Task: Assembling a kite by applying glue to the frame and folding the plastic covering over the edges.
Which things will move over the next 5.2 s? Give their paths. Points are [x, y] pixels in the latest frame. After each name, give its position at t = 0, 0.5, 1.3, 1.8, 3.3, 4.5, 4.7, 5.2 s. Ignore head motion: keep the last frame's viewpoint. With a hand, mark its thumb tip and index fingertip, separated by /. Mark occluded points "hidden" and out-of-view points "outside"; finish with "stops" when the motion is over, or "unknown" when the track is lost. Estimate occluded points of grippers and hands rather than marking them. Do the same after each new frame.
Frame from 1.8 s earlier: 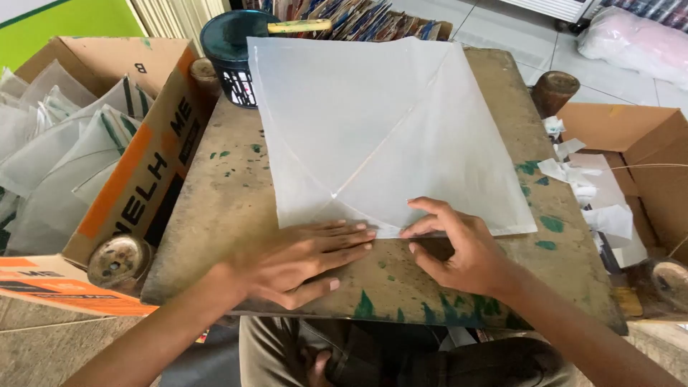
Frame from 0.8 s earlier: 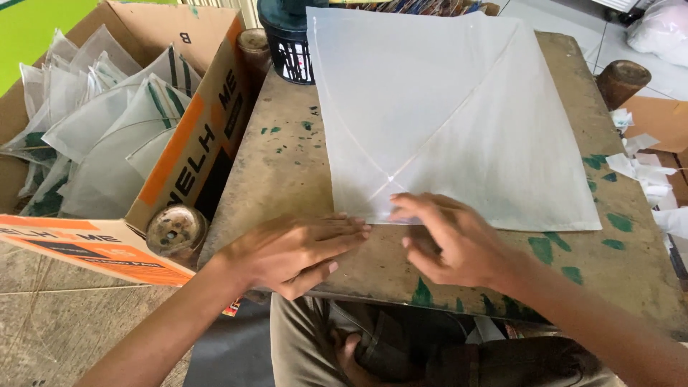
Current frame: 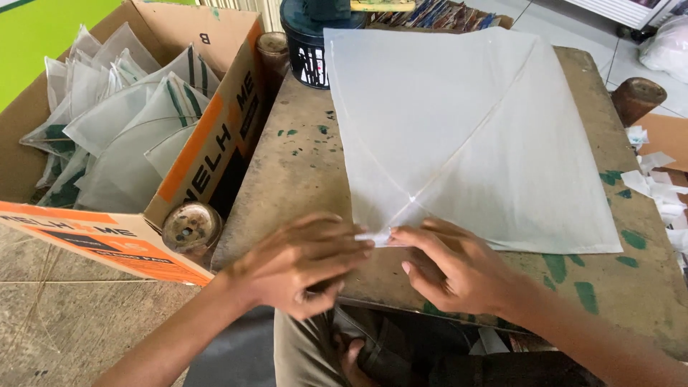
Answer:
translucent white kite with bamboo frame: [464, 142] [460, 161] [465, 161] [470, 168] [443, 184] [531, 146] [625, 117] outside
left hand: [345, 284]/[365, 266] [343, 295]/[368, 271] [353, 285]/[361, 269] [416, 187]/[406, 187] [485, 79]/[492, 77] outside outside unknown
right hand: [405, 264]/[392, 236] [398, 270]/[380, 242] [405, 267]/[387, 226] [516, 143]/[537, 99] [533, 113]/[548, 84] [641, 25]/outside outside outside

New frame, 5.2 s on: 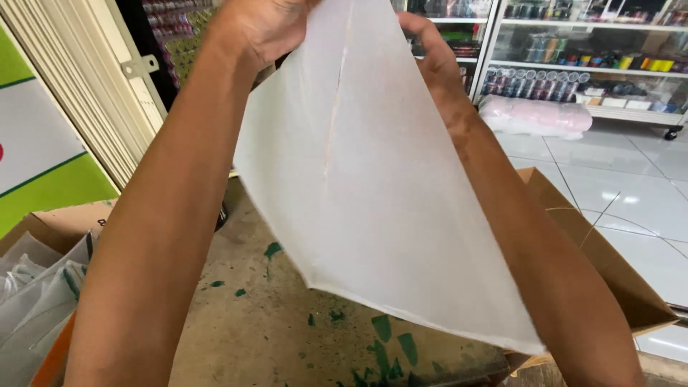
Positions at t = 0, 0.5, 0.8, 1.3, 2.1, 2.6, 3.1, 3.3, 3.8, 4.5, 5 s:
translucent white kite with bamboo frame: [371, 177] [294, 231] [252, 261] [233, 268] [265, 299] [326, 317] [327, 294] stops
right hand: [394, 59]/[395, 20] [275, 107]/[290, 42] [280, 158]/[278, 113] [282, 176]/[284, 157] [337, 210]/[334, 180] [365, 225]/[371, 196] [377, 213]/[382, 193] [379, 205]/[383, 188] [389, 203]/[382, 189] [382, 200]/[373, 184] [381, 208]/[368, 198]

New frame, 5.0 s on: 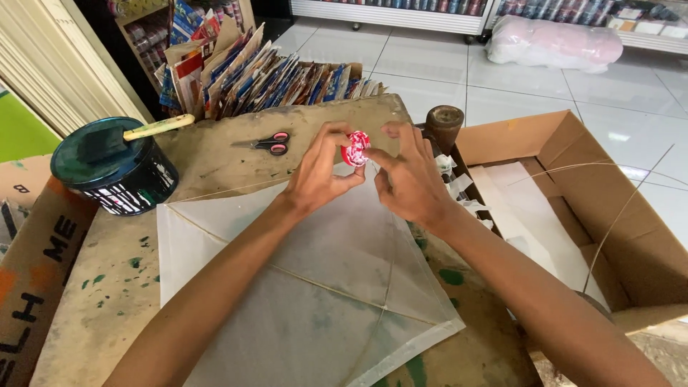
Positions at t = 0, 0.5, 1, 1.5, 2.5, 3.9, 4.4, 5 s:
small red cap of glue: [356, 148] [357, 150] [358, 152] [352, 153] [361, 153] [341, 147] stops
left hand: [361, 163]/[350, 146] [365, 163]/[348, 152] [363, 166]/[344, 154] [359, 166]/[338, 157] [366, 169]/[345, 159] [357, 184]/[372, 172] [349, 184]/[365, 164] [347, 183]/[361, 162]
right hand: [383, 173]/[366, 158] [382, 175]/[366, 164] [386, 171]/[366, 159] [388, 170]/[367, 161] [394, 183]/[369, 167] [384, 182]/[383, 163] [375, 182]/[373, 163] [376, 181]/[373, 162]

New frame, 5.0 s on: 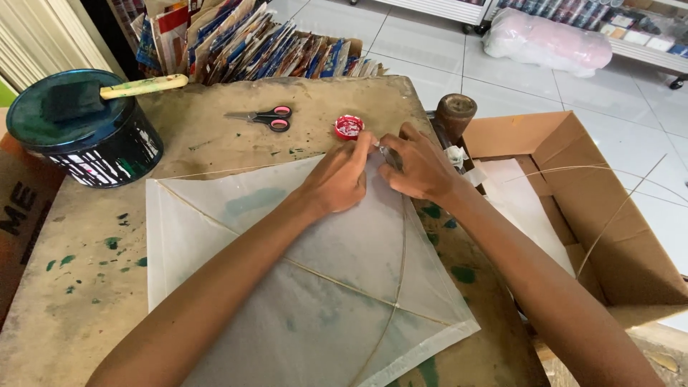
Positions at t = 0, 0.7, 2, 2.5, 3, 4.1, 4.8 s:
left hand: [357, 168]/[374, 146] [364, 170]/[379, 162] [394, 197]/[383, 164] [395, 198]/[382, 164] [395, 198]/[386, 165] [392, 199]/[381, 170] [394, 190]/[387, 177]
right hand: [384, 167]/[382, 147] [403, 179]/[388, 160] [425, 226]/[407, 205] [430, 204]/[409, 175] [403, 170]/[382, 153] [438, 156]/[410, 134] [438, 215]/[411, 203]

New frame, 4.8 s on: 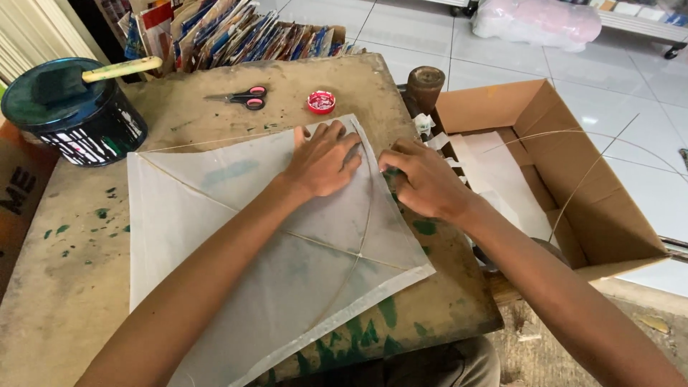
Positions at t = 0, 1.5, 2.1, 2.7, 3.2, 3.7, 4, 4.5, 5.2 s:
small red cap of glue: [320, 102] [320, 102] [320, 102] [320, 102] [320, 102] [320, 102] [320, 102] [320, 102] [348, 95]
left hand: [361, 156]/[356, 147] [366, 174]/[357, 147] [376, 181]/[357, 146] [374, 180]/[360, 148] [373, 181]/[360, 148] [372, 181]/[360, 149] [374, 180]/[361, 145] [319, 131]/[302, 99] [350, 118]/[333, 83]
right hand: [400, 176]/[375, 166] [400, 197]/[376, 175] [400, 192]/[378, 165] [397, 199]/[375, 173] [403, 202]/[384, 187] [406, 203]/[381, 186] [413, 193]/[395, 183] [371, 136]/[363, 118] [372, 125]/[356, 95]

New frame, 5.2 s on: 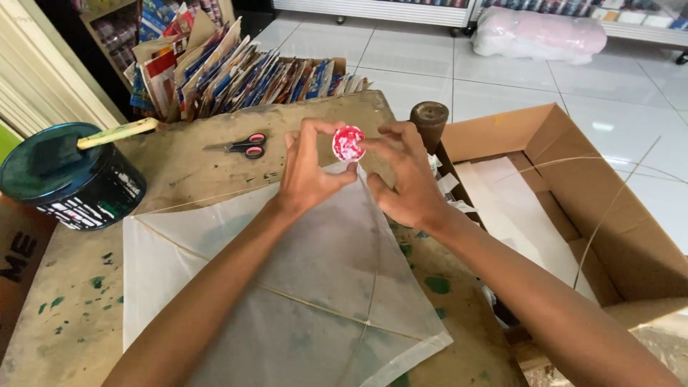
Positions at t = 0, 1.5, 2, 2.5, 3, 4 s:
translucent white kite with bamboo frame: [285, 299] [285, 299] [273, 305] [269, 297] stops
small red cap of glue: [348, 144] [327, 164] stops
left hand: [352, 166]/[332, 134] [364, 214]/[366, 207] [375, 251]/[378, 236] [381, 256]/[379, 235] [382, 255]/[381, 230] [379, 253]/[380, 226]
right hand: [375, 176]/[356, 146] [415, 238]/[398, 234] [410, 249]/[392, 239] [412, 252]/[391, 244] [437, 278]/[400, 258] [468, 360]/[429, 323]

